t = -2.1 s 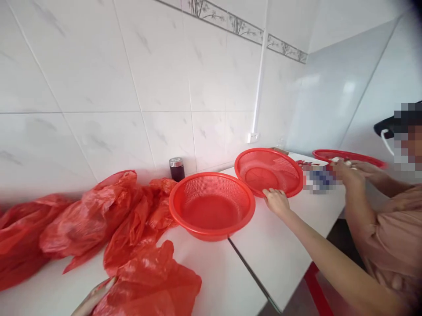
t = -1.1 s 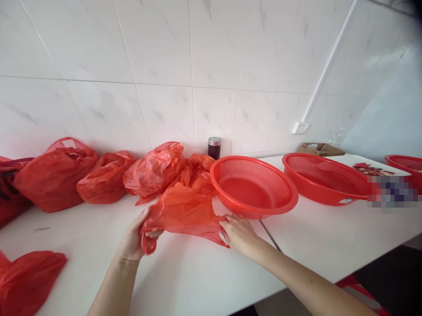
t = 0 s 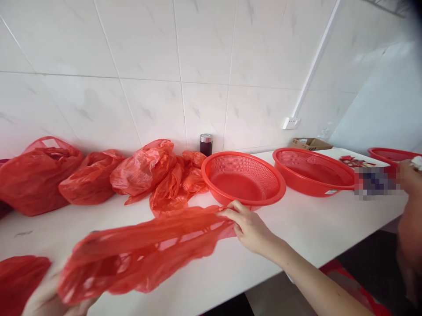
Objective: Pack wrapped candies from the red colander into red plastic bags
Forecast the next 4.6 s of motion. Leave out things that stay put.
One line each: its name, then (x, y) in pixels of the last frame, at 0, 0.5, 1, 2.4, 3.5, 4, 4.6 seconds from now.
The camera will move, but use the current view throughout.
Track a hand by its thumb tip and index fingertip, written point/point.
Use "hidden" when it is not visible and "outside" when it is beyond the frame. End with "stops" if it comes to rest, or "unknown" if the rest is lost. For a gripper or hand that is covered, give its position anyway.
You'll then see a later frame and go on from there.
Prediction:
thin red plastic bag: (145, 250) (179, 178) (182, 186) stops
red plastic bag of candies: (23, 279) (23, 279) outside (163, 251) (169, 258) (168, 263) (183, 260)
right hand: (240, 225)/(219, 217) (206, 155)/(210, 132) (172, 212)/(169, 201) (208, 221)/(211, 224) (194, 253)/(180, 252) (200, 244)/(187, 244) (212, 260)/(189, 233)

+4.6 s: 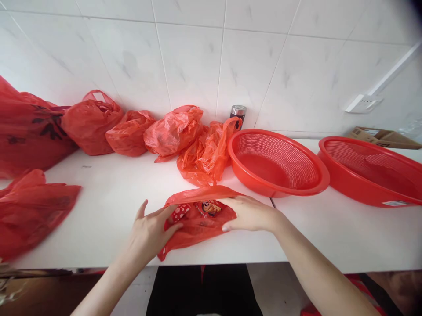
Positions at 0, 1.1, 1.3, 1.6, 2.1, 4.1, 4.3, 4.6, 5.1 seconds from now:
red plastic bag of candies: (198, 219) (202, 198) stops
red polka-dot candy packet: (180, 212) (198, 191) (199, 188) (198, 184) (200, 185) hidden hidden hidden hidden
left hand: (178, 222)/(178, 208) (196, 190)/(196, 197) (197, 190)/(199, 195) (195, 189)/(195, 196) (195, 188)/(194, 195) (181, 177)/(186, 188) (186, 180)/(187, 192) (187, 181)/(187, 192) (188, 183)/(191, 186)
right hand: (225, 227)/(207, 199) (202, 178)/(211, 188) (203, 177)/(211, 187) (206, 174)/(212, 186) (207, 173)/(214, 186) (207, 173)/(204, 177) (205, 178)/(201, 178) (204, 179)/(204, 178) (211, 176)/(205, 174)

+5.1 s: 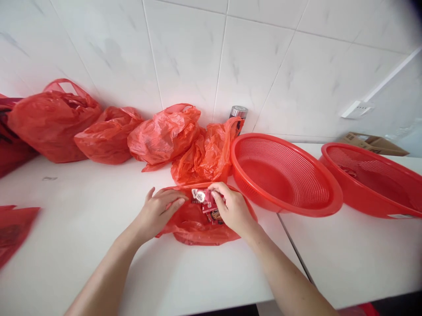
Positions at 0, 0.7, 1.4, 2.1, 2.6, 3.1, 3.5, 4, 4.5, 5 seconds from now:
dark red candy packet with white label: (203, 197) (197, 194) (191, 192) stops
red candy packet with black character: hidden (201, 222) (202, 207) (198, 202) (194, 210) (193, 203) (193, 203) (189, 204) stops
left hand: (186, 203)/(189, 205) (178, 238)/(193, 200) (194, 208)/(196, 217) (196, 215)/(207, 213) (190, 214)/(191, 223) (183, 194)/(184, 205) (183, 193)/(182, 206) (175, 213)/(188, 192) (166, 214)/(187, 189) (174, 206)/(186, 194)
right hand: (215, 195)/(208, 192) (194, 228)/(198, 226) (209, 191)/(216, 200) (208, 194)/(206, 208) (204, 199)/(207, 212) (200, 208)/(198, 214) (198, 210)/(202, 216) (191, 224)/(190, 221) (192, 220)/(193, 219) (194, 215)/(192, 212)

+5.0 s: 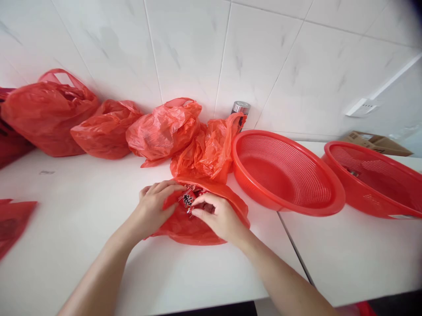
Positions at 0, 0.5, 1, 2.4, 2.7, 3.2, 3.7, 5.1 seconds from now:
red plastic bag of candies: (201, 215) (199, 217) (199, 217) (199, 217) (199, 217) (199, 217) (196, 221) (196, 261)
small red and yellow candy: (192, 211) (191, 205) (193, 206) (195, 206) (195, 201) (201, 216) (201, 216) hidden
left hand: (173, 202)/(185, 191) (188, 200)/(187, 210) (188, 199)/(187, 210) (189, 207)/(188, 211) (190, 205)/(188, 209) (151, 213)/(144, 203) (108, 225)/(117, 219) unknown
right hand: (193, 212)/(191, 209) (206, 203)/(195, 205) (201, 203)/(201, 205) (204, 201)/(206, 204) (206, 199)/(202, 196) (234, 215)/(226, 208) (254, 217)/(243, 204) (303, 132)/(294, 138)

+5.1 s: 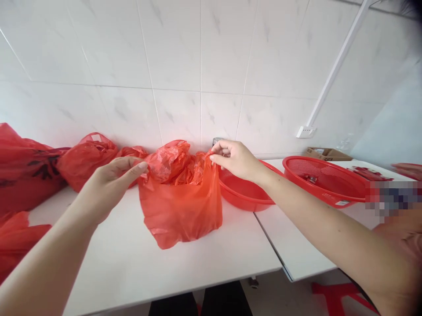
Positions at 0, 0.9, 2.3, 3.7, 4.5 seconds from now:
red plastic bag of candies: (181, 204) (187, 224) (187, 229) (190, 228) (192, 226)
left hand: (150, 161)/(151, 168) (185, 170)/(186, 187) (156, 215)/(163, 212) (168, 215)/(173, 212) (172, 216)/(176, 210)
right hand: (213, 154)/(213, 157) (200, 177)/(197, 176) (216, 201)/(220, 209) (209, 207)/(209, 208) (213, 204)/(217, 206)

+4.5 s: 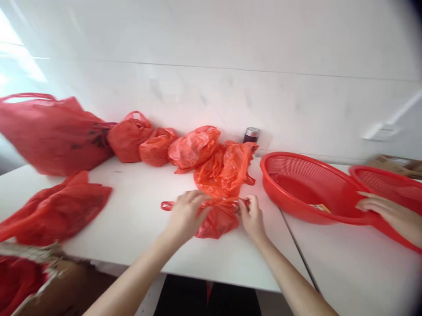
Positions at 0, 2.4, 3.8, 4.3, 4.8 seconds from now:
thin red plastic bag: (226, 170) (235, 200) (233, 240) hidden hidden
handful of red and yellow wrapped candies: (320, 208) (320, 208) (320, 208) (297, 192) (281, 182)
left hand: (193, 204)/(197, 198) (210, 171)/(211, 170) (191, 225)/(199, 206) unknown
right hand: (237, 200)/(240, 202) (253, 239)/(244, 232) (273, 215)/(264, 208) (286, 220)/(279, 205) (280, 178)/(279, 176)

